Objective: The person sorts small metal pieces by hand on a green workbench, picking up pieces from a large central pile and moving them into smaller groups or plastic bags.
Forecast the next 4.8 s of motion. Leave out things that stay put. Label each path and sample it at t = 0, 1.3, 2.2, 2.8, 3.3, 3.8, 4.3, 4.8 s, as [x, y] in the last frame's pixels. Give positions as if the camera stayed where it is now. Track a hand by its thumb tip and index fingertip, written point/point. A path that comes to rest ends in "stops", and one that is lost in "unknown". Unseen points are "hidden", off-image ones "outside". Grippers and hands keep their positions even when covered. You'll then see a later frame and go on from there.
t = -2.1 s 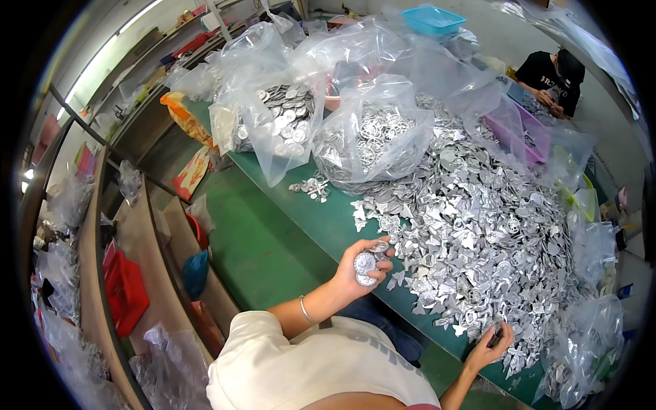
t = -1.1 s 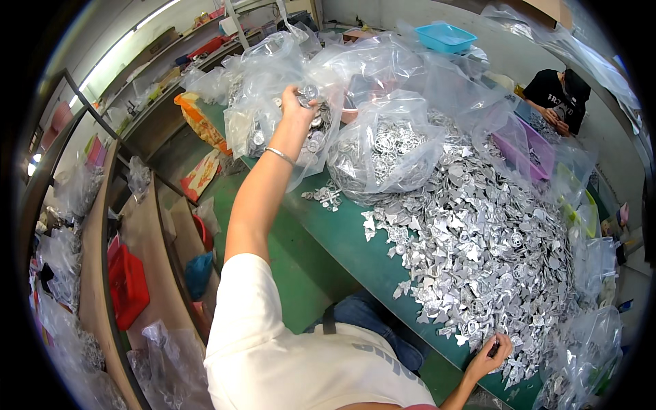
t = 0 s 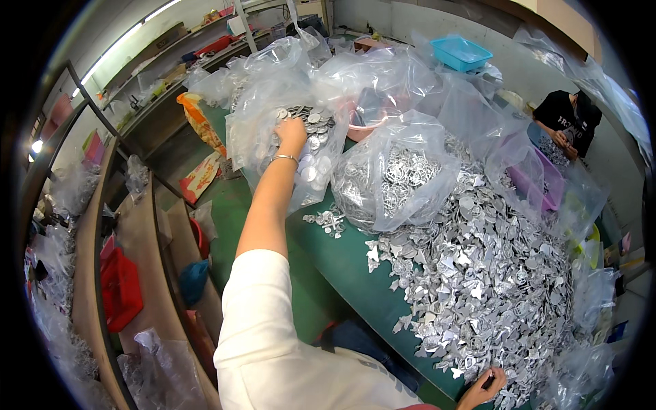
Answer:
stack of plain grey metal discs: [489, 382] [428, 349] [405, 345] [430, 370] [429, 369] [432, 370] [439, 366] [432, 359]
grey metal disc: hidden hidden hidden [495, 391] [518, 376] [519, 380] hidden hidden
left hand: [297, 127]/[297, 126] [431, 331]/[442, 337] [421, 336]/[431, 335] [449, 365]/[457, 366] [448, 364]/[455, 364] [451, 364]/[459, 365] [452, 353]/[461, 355] [446, 338]/[448, 359]
right hand: [490, 370]/[494, 370] [424, 358]/[438, 342] [448, 354]/[469, 340] [494, 390]/[502, 391] [514, 375]/[525, 374] [522, 378]/[529, 376] [498, 345]/[511, 339] [473, 352]/[493, 336]

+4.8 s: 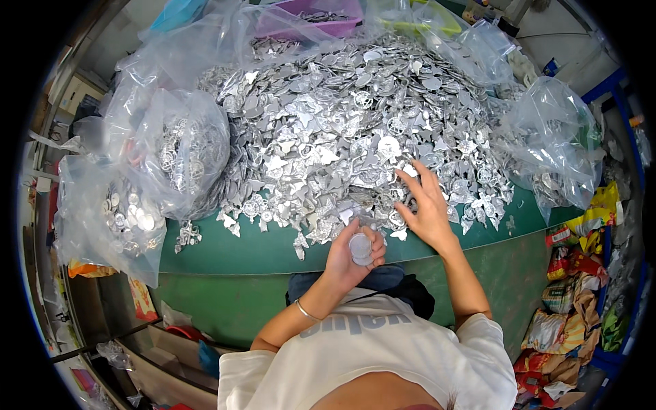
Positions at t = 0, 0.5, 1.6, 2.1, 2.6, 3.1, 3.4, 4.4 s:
stack of plain grey metal discs: [361, 248] [353, 255] [331, 268] [339, 270] [339, 269] [329, 274] [325, 275] [333, 279]
left hand: [354, 218]/[374, 235] [353, 229]/[369, 228] [334, 247]/[345, 236] [339, 242]/[357, 234] [344, 253]/[353, 242] [328, 248]/[340, 257] [326, 252]/[338, 252] [335, 257]/[348, 239]
right hand: [399, 203]/[400, 173] [382, 183]/[404, 151] [402, 175]/[407, 164] [388, 210]/[392, 202] [405, 193]/[405, 189] [352, 213]/[351, 201] [336, 226]/[331, 208] [341, 181]/[340, 179]

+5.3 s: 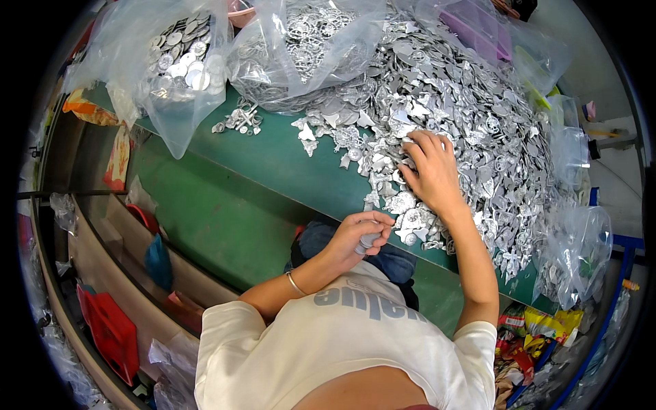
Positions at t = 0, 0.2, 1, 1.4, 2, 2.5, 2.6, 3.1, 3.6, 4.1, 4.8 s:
stack of plain grey metal discs: [367, 241] [362, 237] [349, 227] [348, 226] [329, 193] [329, 190] [328, 189] [331, 191] [332, 190] [338, 188] [331, 189]
left hand: [381, 227]/[391, 221] [376, 219]/[387, 213] [362, 206]/[372, 200] [360, 203]/[369, 196] [346, 183]/[350, 175] [342, 179]/[348, 172] [341, 180]/[346, 173] [343, 179]/[348, 174] [343, 178]/[348, 173] [347, 178]/[350, 169] [340, 176]/[340, 166]
right hand: [402, 168]/[404, 143] [397, 162]/[399, 141] [401, 178]/[410, 152] [427, 149]/[438, 128] [376, 141]/[384, 92] [376, 129]/[384, 96] [382, 130]/[383, 97] [382, 130]/[375, 104] [379, 176]/[370, 163] [398, 156]/[399, 146] [364, 155]/[366, 144]

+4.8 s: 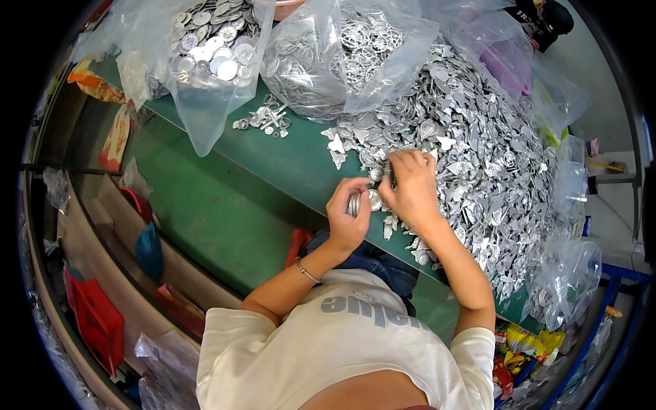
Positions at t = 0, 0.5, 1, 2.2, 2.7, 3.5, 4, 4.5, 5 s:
handful of round silver discs: hidden hidden hidden [431, 125] hidden hidden [404, 143] [417, 142] [429, 141]
right hand: [390, 174]/[393, 164] [390, 184]/[395, 166] [382, 140]/[387, 124] [434, 105]/[421, 100] [384, 127]/[375, 119] [385, 117]/[391, 109] [399, 116]/[391, 118] [372, 115]/[370, 112] [436, 115]/[424, 116]

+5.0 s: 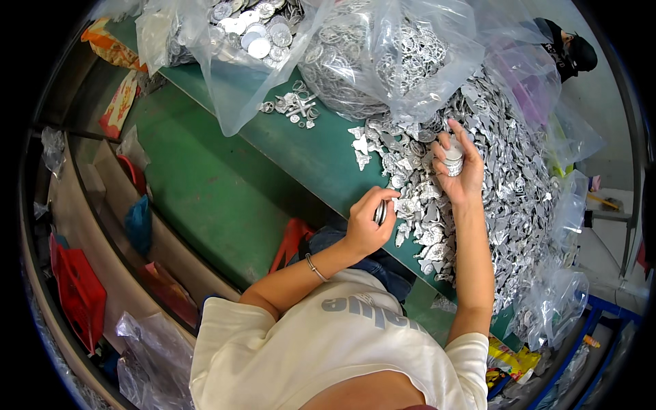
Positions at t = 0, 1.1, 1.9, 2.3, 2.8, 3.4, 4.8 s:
handful of round silver discs: [453, 158] [455, 145] [464, 140] [470, 137] [477, 134] hidden [486, 114]
right hand: [464, 133]/[453, 132] [449, 126]/[447, 121] [457, 119]/[453, 109] [443, 115]/[444, 112] [480, 119]/[475, 116] [458, 108]/[471, 101] [485, 85]/[482, 89]

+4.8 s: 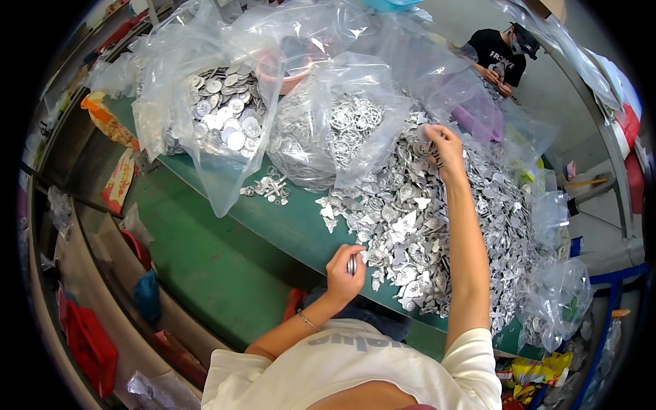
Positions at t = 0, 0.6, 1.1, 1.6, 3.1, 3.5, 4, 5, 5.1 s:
stack of plain grey metal discs: [352, 264] [361, 260] [379, 265] [352, 270] [383, 266] [442, 248] [553, 212] hidden hidden
handful of round silver discs: [435, 154] [435, 230] [432, 261] [412, 266] hidden hidden hidden hidden hidden
left hand: [359, 255]/[362, 249] [365, 241]/[371, 233] [378, 242]/[387, 236] [354, 247]/[363, 248] [370, 225]/[404, 224] [424, 280]/[428, 253] [341, 254]/[345, 243] [450, 230]/[467, 213] [458, 233]/[475, 218]
right hand: [427, 127]/[426, 132] [452, 210]/[445, 205] [447, 244]/[440, 230] [416, 243]/[410, 240] [376, 272]/[385, 243] [452, 229]/[443, 232] [557, 206]/[556, 204] [515, 229]/[515, 222] [520, 233]/[520, 228]

